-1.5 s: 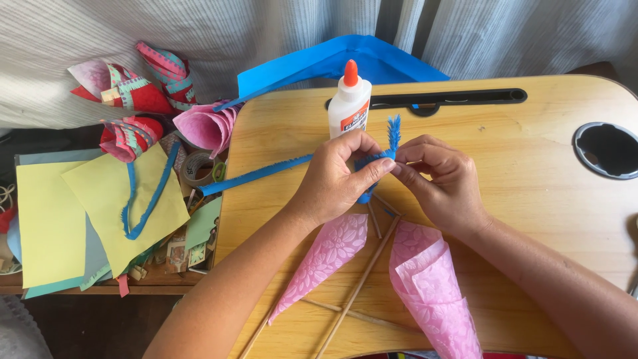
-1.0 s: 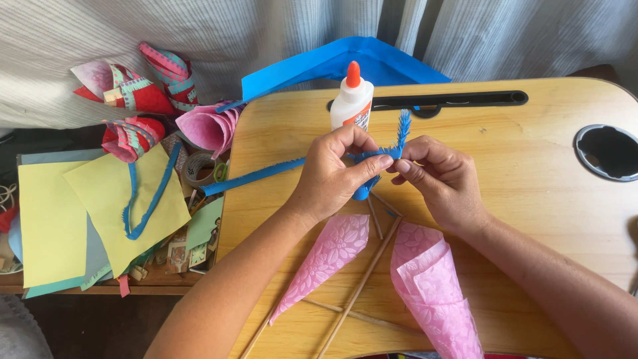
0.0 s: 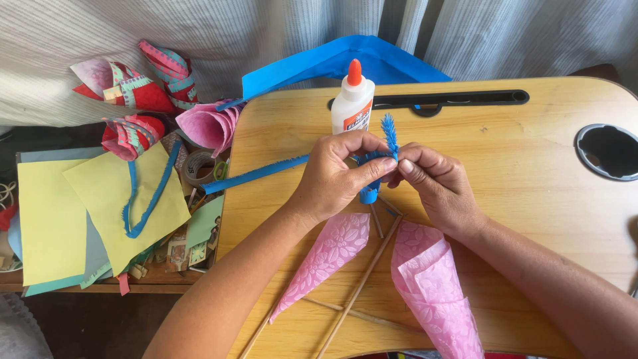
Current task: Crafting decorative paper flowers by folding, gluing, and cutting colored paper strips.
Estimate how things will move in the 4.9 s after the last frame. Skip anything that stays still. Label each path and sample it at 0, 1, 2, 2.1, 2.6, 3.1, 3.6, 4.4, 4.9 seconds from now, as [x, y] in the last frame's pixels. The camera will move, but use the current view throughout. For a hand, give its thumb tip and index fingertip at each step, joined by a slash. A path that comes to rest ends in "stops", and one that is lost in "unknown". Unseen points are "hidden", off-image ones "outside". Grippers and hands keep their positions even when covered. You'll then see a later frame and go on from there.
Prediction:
stick wrapped in blue fringe: [392, 142] [394, 140] [397, 152] [399, 154] [414, 148] stops
left hand: [395, 160]/[393, 153] [400, 162]/[390, 160] [392, 171]/[395, 167] [392, 173]/[395, 168] [396, 175]/[397, 172] [396, 176]/[397, 174] [401, 177]/[394, 176] [393, 175]/[403, 168] [392, 174]/[400, 159]
right hand: [404, 161]/[392, 169] [402, 159]/[398, 160] [411, 157]/[402, 150] [405, 161]/[401, 153] [406, 151]/[414, 156] [409, 149]/[415, 158] [406, 151]/[415, 158] [409, 148]/[417, 159] [412, 147]/[417, 159]

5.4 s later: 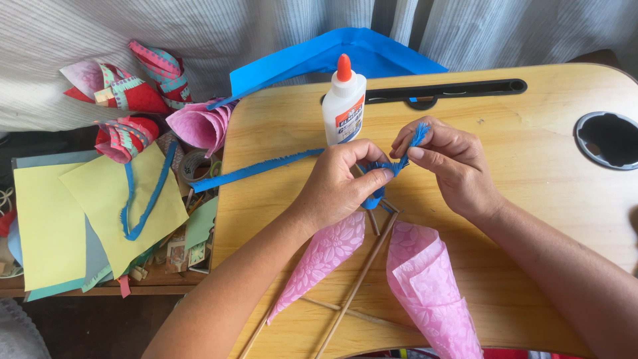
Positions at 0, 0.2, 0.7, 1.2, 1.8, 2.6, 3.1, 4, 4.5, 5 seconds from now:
stick wrapped in blue fringe: [413, 147] [413, 147] [409, 151] [411, 155] [410, 149] [409, 155] [409, 156] [402, 142] [408, 132] [413, 135]
left hand: [390, 174]/[392, 168] [394, 175]/[395, 171] [392, 181]/[394, 177] [401, 188]/[404, 185] [396, 183]/[395, 182] [397, 181]/[400, 184] [402, 187]/[403, 186] [394, 170]/[394, 173] [388, 163]/[386, 163] [383, 163]/[382, 163]
right hand: [408, 147]/[405, 155] [409, 149]/[402, 156] [407, 155]/[395, 160] [412, 160]/[398, 169] [408, 149]/[410, 158] [411, 152]/[403, 167] [413, 154]/[401, 169] [398, 174]/[393, 153] [396, 161]/[404, 148] [404, 155]/[408, 148]

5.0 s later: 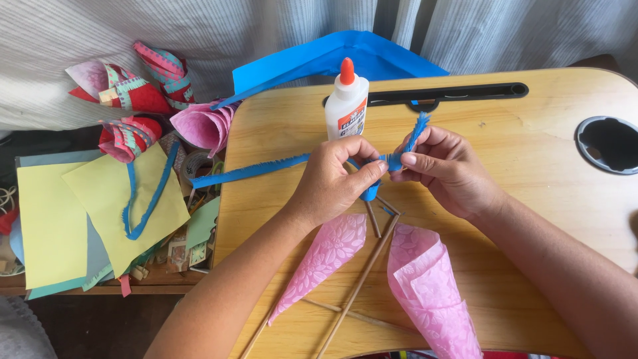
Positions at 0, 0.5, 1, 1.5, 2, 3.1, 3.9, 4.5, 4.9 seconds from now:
stick wrapped in blue fringe: [414, 139] [413, 142] [412, 150] stops
left hand: [384, 166]/[383, 166] [384, 163]/[383, 163] [381, 169]/[385, 160] [387, 175]/[388, 164] [398, 181]/[384, 155] [391, 172]/[380, 151] [403, 183]/[391, 152] [389, 174]/[381, 149] [391, 178]/[388, 153]
right hand: [405, 157]/[409, 151] [412, 154]/[412, 149] [412, 158]/[415, 158] [407, 157]/[406, 158] [409, 162]/[399, 165] [413, 157]/[414, 159] [414, 160]/[407, 162] [407, 155]/[410, 158] [409, 155]/[406, 164]

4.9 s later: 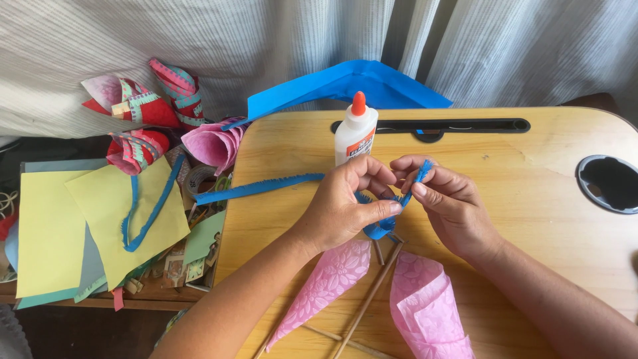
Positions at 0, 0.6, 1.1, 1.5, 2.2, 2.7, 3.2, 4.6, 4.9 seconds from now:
blue fringed paper strip: [295, 179] [295, 181] [296, 182] [297, 182] [299, 181] [302, 200] [300, 198] [340, 208] [330, 209]
stick wrapped in blue fringe: [417, 181] [419, 183] [407, 166] [415, 175] [429, 175] [425, 176] [415, 165] [406, 171] [401, 170]
left hand: [397, 205]/[395, 181] [405, 212]/[400, 183] [397, 196]/[388, 171] [404, 204]/[394, 176] [393, 196]/[390, 171] [398, 194]/[408, 200] [388, 183]/[405, 192] outside outside
right hand: [415, 184]/[412, 192] [419, 188]/[409, 198] [414, 189]/[396, 171] [419, 187]/[407, 174] [422, 181]/[424, 181] [417, 183]/[430, 175] [414, 187]/[423, 161] [405, 192]/[413, 155] [401, 191]/[409, 154]

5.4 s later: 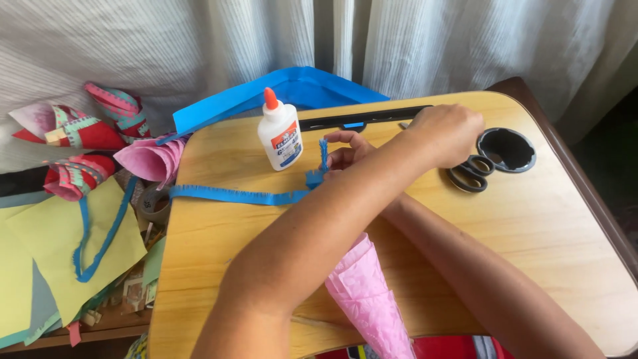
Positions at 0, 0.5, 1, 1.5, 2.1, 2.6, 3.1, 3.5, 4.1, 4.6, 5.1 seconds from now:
blue fringed paper strip: [259, 198] [261, 198] [262, 198] [265, 184] [262, 182] [263, 179] [260, 181] [249, 169] [180, 195] [171, 213] [169, 216]
stick wrapped in blue fringe: [324, 157] [323, 155] [328, 151] [346, 136] [350, 132] [354, 136] [356, 117] [348, 90] [303, 151] [302, 163] [301, 169]
black-handled scissors: [447, 166] [444, 149] [421, 185] [415, 191] [418, 185] [428, 194] [323, 178] [293, 160] [228, 159] stops
left hand: [459, 149]/[467, 153] [472, 158]/[478, 163] [434, 220]/[439, 232] [392, 205]/[394, 212] [400, 225]/[393, 222] [387, 227]/[404, 202] [313, 211]/[329, 179] [288, 209]/[303, 166] [271, 189]/[246, 154] [261, 196]/[251, 161] [260, 193]/[245, 157]
right hand: [326, 174]/[328, 136] [322, 179]/[323, 137] [325, 173]/[329, 135] [339, 156]/[347, 122] [343, 150]/[347, 119] [342, 150]/[346, 119] [351, 139]/[357, 98] [341, 120]/[346, 75] [306, 182]/[300, 118] [303, 199]/[293, 135] [300, 195]/[287, 137]

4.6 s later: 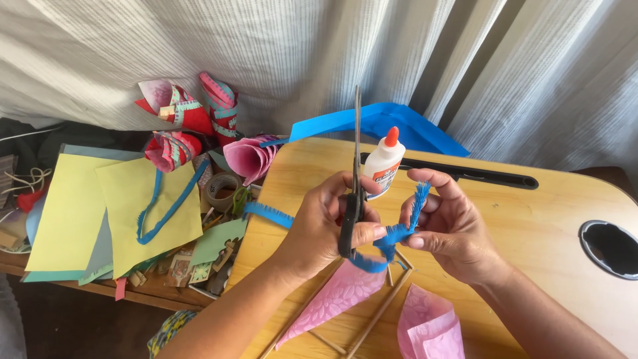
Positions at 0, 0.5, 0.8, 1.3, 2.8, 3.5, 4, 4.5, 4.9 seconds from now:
blue fringed paper strip: [285, 220] [281, 222] [279, 211] [367, 195] [362, 202] [353, 202] [355, 203] [341, 226] [341, 226]
stick wrapped in blue fringe: [418, 206] [412, 211] [428, 189] [482, 174] [475, 182] [477, 183] [475, 182] [482, 168] [481, 161]
black-handled scissors: [356, 182] [353, 184] [341, 185] [414, 267] [409, 256] [408, 256] [409, 255] [392, 259] [326, 231]
left hand: [382, 231]/[377, 194] [378, 227]/[371, 188] [384, 232]/[365, 190] [430, 332]/[426, 294] [418, 304]/[415, 269] [417, 297]/[411, 262] [421, 300]/[413, 268] [398, 302]/[389, 282] [313, 269]/[311, 254]
right hand: [411, 242]/[413, 177] [408, 238]/[402, 176] [420, 218]/[418, 165] [468, 195]/[461, 145] [460, 205]/[458, 156] [461, 205]/[459, 159] [460, 204]/[458, 158] [470, 187]/[469, 147] [469, 178]/[470, 145]

